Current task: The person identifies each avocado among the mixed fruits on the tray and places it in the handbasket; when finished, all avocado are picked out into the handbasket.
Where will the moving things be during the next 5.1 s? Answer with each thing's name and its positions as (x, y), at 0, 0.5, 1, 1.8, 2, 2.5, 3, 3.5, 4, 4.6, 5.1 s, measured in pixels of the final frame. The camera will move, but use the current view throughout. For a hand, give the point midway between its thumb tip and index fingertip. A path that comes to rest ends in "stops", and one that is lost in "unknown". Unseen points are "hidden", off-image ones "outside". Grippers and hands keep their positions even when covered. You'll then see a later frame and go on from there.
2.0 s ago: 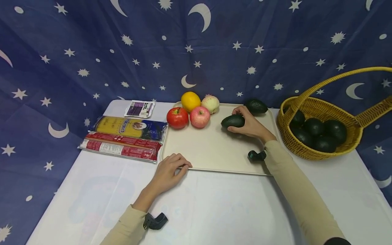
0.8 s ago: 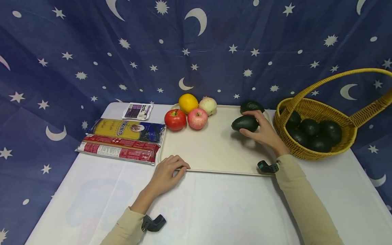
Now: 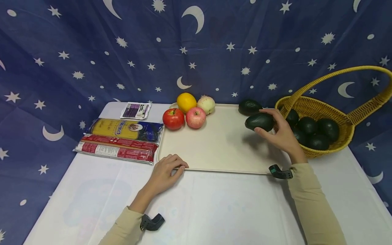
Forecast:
dark green avocado: (259, 122) (272, 118) (286, 114) (312, 110) (315, 110) (317, 106) (316, 106) (312, 106) (306, 108) (301, 112) (302, 112)
right hand: (257, 121) (271, 117) (284, 112) (313, 107) (316, 106) (319, 102) (315, 100) (311, 102) (307, 104) (305, 107) (304, 107)

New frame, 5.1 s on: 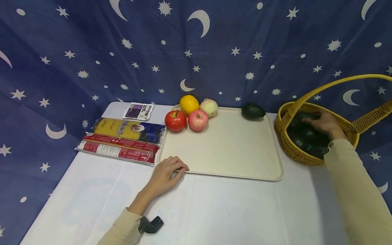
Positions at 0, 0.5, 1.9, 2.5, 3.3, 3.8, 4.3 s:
right hand: (308, 113) (313, 111) (301, 121) (295, 122) (268, 122) (259, 118) (253, 109)

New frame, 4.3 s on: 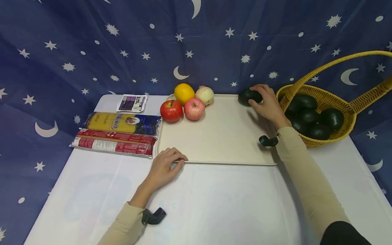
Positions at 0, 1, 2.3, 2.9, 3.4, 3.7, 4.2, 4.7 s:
dark green avocado: (249, 97) (249, 98) (249, 103) (253, 104) (261, 105) (268, 107) (282, 107) (294, 109)
right hand: (250, 96) (246, 97) (244, 100) (247, 100) (255, 103) (262, 104) (276, 103) (290, 105)

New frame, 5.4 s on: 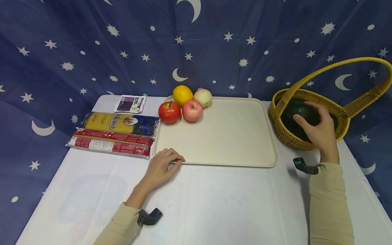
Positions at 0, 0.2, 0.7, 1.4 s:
dark green avocado: (304, 116) (301, 115) (293, 112) (290, 113)
right hand: (300, 109) (298, 108) (288, 107) (283, 109)

